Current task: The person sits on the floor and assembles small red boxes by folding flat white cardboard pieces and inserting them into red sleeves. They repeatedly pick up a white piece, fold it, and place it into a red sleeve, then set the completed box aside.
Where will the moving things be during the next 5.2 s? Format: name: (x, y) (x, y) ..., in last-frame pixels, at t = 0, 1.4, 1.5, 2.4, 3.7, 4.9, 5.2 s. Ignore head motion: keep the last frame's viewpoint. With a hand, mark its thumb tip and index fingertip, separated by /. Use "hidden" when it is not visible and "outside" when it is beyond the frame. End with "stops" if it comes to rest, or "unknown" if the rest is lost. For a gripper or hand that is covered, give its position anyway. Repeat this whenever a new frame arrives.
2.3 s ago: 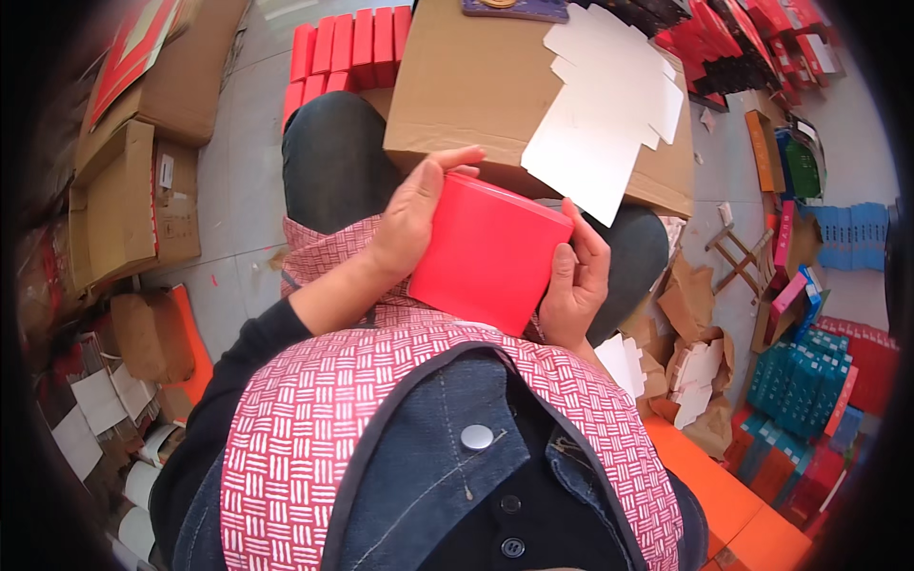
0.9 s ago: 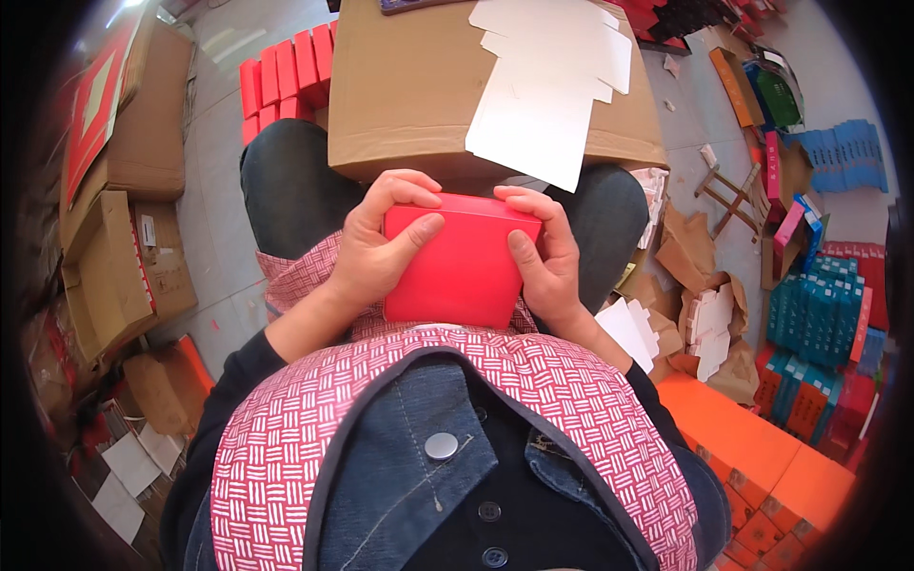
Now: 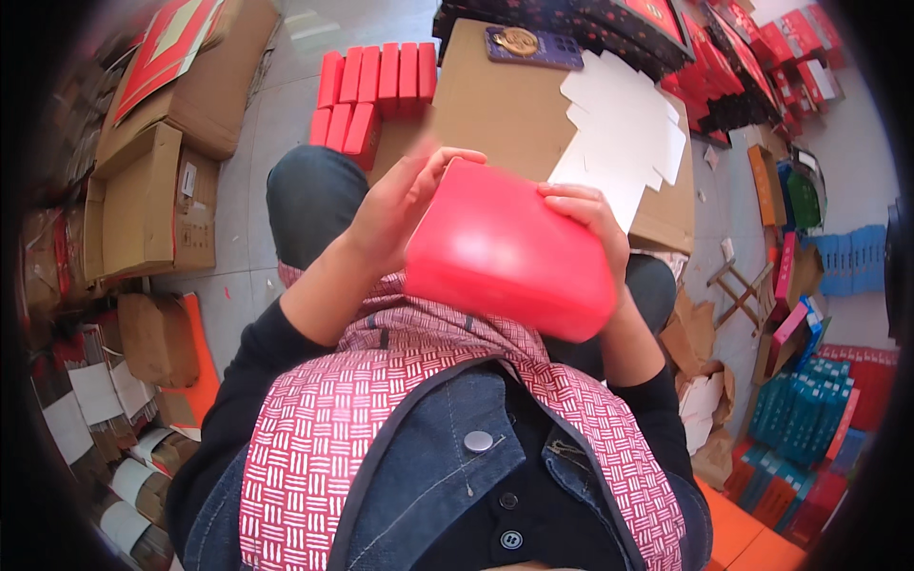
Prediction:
red cardboard box: (507, 250) (381, 117) (401, 115) stops
red and white folding box: (617, 136) (617, 136) (617, 136) (618, 141) (612, 169) (570, 286) (569, 290)
left hand: (430, 133)/(483, 159) (371, 129)/(348, 135) (376, 108)/(357, 106) (560, 231)/(565, 220) (607, 149)/(621, 139) (573, 267)/(572, 255) (573, 284)/(585, 229)
right hand: (541, 239)/(549, 199) (578, 244)/(597, 203) (587, 254)/(605, 207) (584, 239)/(590, 239) (599, 297)/(607, 284) (639, 253)/(606, 248) (644, 242)/(603, 245)

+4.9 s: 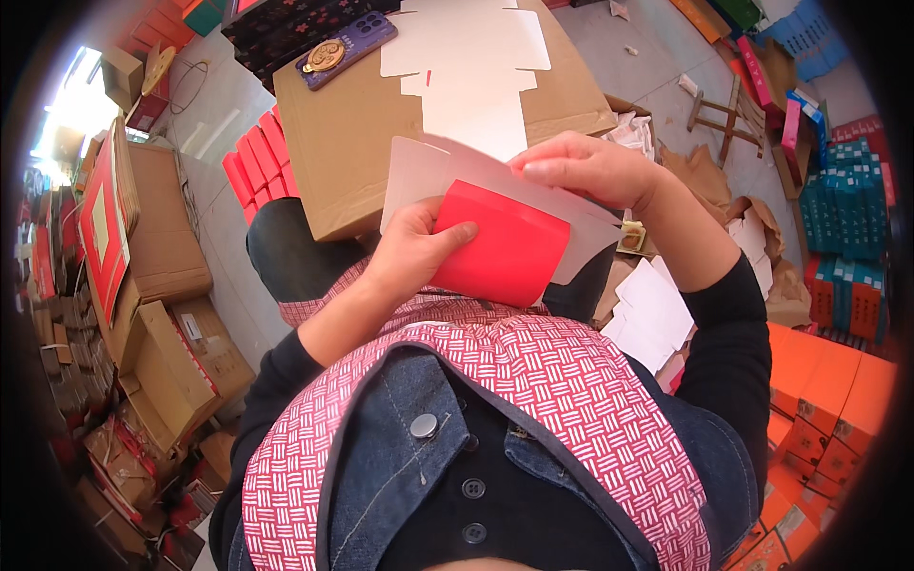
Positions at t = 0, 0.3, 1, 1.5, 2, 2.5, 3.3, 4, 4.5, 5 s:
red and white folding box: (500, 236) (500, 241) (505, 260) (515, 250) (519, 246) (518, 255) (515, 256) (510, 251) (504, 249) (500, 250)
left hand: (476, 225)/(480, 209) (481, 243)/(467, 181) (485, 225)/(484, 197) (499, 244)/(494, 205) (498, 225)/(499, 196) (500, 232)/(501, 223) (488, 233)/(486, 226) (480, 220)/(478, 209) (477, 225)/(474, 212) (474, 224)/(470, 214)
right hand: (522, 175)/(498, 186) (520, 161)/(498, 182) (518, 169)/(507, 199) (536, 183)/(500, 186) (528, 184)/(499, 191) (530, 208)/(502, 191) (520, 221)/(500, 197) (546, 239)/(506, 201) (539, 247)/(498, 205) (533, 265)/(492, 210)

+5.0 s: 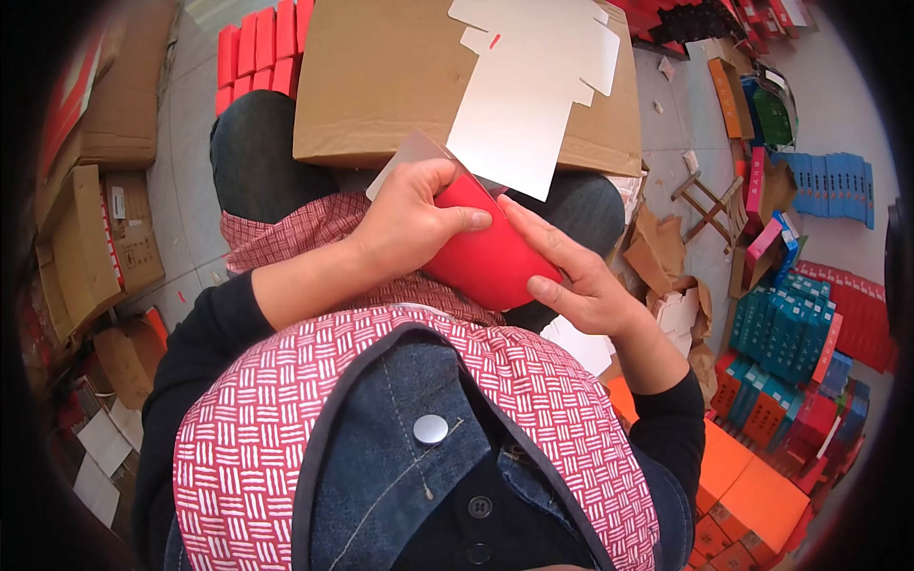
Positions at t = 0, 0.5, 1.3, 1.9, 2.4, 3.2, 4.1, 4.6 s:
red and white folding box: (486, 246) (442, 100) (435, 162) (433, 152) (429, 179) (452, 199) (446, 192) (437, 206)
left hand: (487, 216)/(482, 202) (433, 105)/(370, 43) (402, 75)/(430, 84) (391, 60)/(418, 63) (387, 100)/(407, 100) (441, 127)/(430, 70) (427, 110)/(425, 96) (442, 144)/(439, 122)
right hand: (528, 282)/(512, 211) (482, 123)/(536, 58) (516, 103)/(507, 82) (578, 77)/(557, 70) (511, 124)/(499, 116) (485, 129)/(460, 92) (518, 113)/(497, 90) (494, 135)/(484, 121)

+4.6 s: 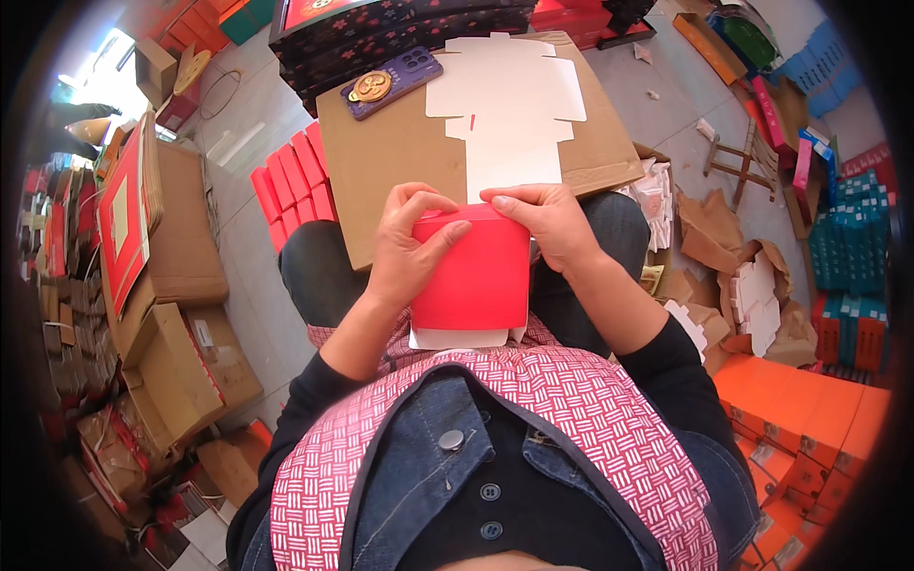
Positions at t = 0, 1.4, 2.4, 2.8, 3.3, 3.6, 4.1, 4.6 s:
red and white folding box: (474, 274) (457, 272) (461, 263) (391, 185) (403, 170) (428, 171) (377, 132) (455, 150)
small white and pink packet: hidden hidden hidden (618, 267) (659, 229) (661, 122) hidden hidden
left hand: (459, 224)/(450, 208) (449, 213)/(440, 188) (423, 224)/(427, 193) (336, 180)/(352, 181) (345, 176)/(371, 178) (367, 178)/(400, 183) (353, 185)/(380, 161) (406, 179)/(380, 124)
right hand: (497, 201)/(488, 191) (495, 208)/(488, 204) (498, 197)/(495, 182) (628, 256)/(634, 258) (666, 231)/(670, 236) (704, 168)/(707, 163) (519, 117)/(530, 84) (490, 169)/(531, 107)

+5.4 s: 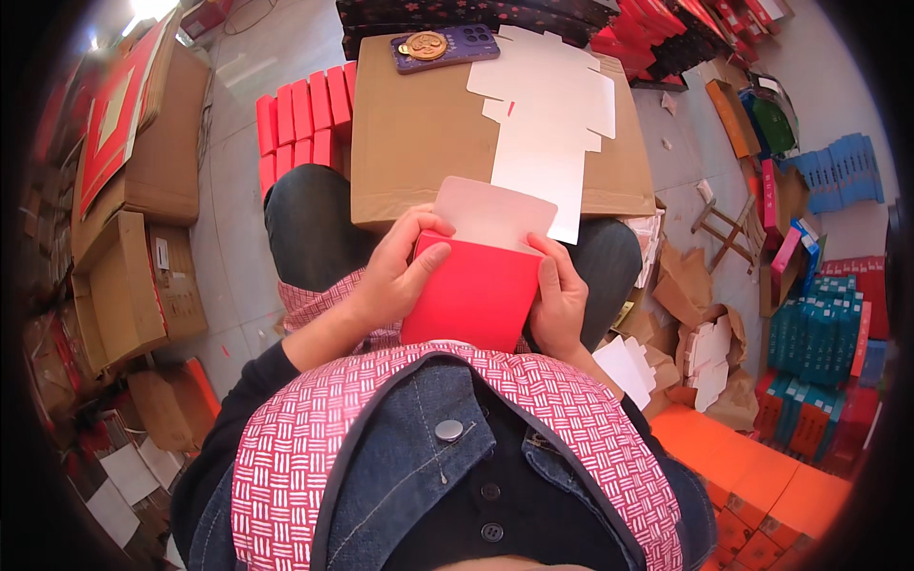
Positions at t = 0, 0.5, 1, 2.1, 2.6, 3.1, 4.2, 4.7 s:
red and white folding box: (474, 285) (481, 302) (482, 304) (473, 306) (472, 301) (466, 306) (440, 309) (421, 296)
left hand: (444, 247)/(446, 232) (454, 260)/(458, 235) (460, 270)/(462, 237) (464, 270)/(466, 233) (449, 257)/(450, 236) (458, 264)/(455, 245) (395, 234)/(441, 241) (365, 222)/(401, 231)
right hand: (544, 260)/(533, 238) (526, 234)/(525, 236) (508, 250)/(485, 220) (502, 248)/(479, 234) (529, 243)/(522, 230) (526, 257)/(519, 235) (514, 274)/(502, 259) (504, 264)/(484, 234)

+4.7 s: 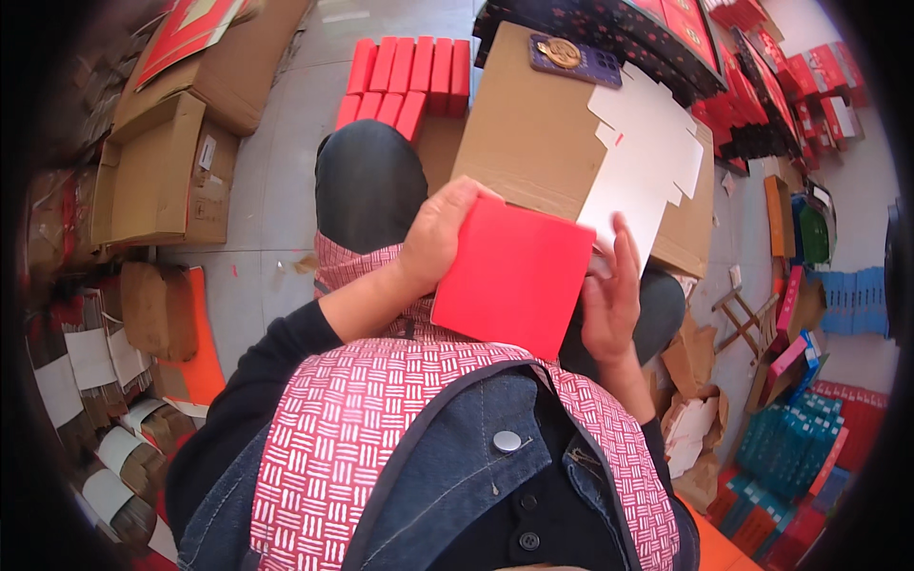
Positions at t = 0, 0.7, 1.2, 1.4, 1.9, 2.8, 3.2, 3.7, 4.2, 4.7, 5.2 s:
red and white folding box: (511, 277) (370, 105) (428, 119) (349, 137) (372, 129) (459, 107) stops
flat white box blank with red back: (643, 154) (643, 154) (643, 154) (643, 154) (643, 154) (645, 202) (640, 237) (680, 234) (664, 211) (689, 233) (713, 286)
left hand: (471, 188)/(499, 211) (362, 119)/(342, 110) (421, 128)/(409, 119) (406, 125)/(395, 117) (479, 128)/(486, 100) (544, 210)/(556, 213) (527, 209)/(542, 216) (631, 225)/(663, 198) (616, 232)/(641, 219) (620, 238)/(629, 237) (691, 242)/(691, 235)
right hand: (588, 274)/(583, 241) (519, 223)/(535, 174) (663, 299)/(671, 279) (707, 351)/(708, 349) (699, 295)/(697, 294) (641, 305)/(614, 299) (750, 239)/(725, 210) (655, 284)/(694, 236) (657, 279)/(671, 259) (670, 299)/(679, 297) (712, 260)/(690, 232)

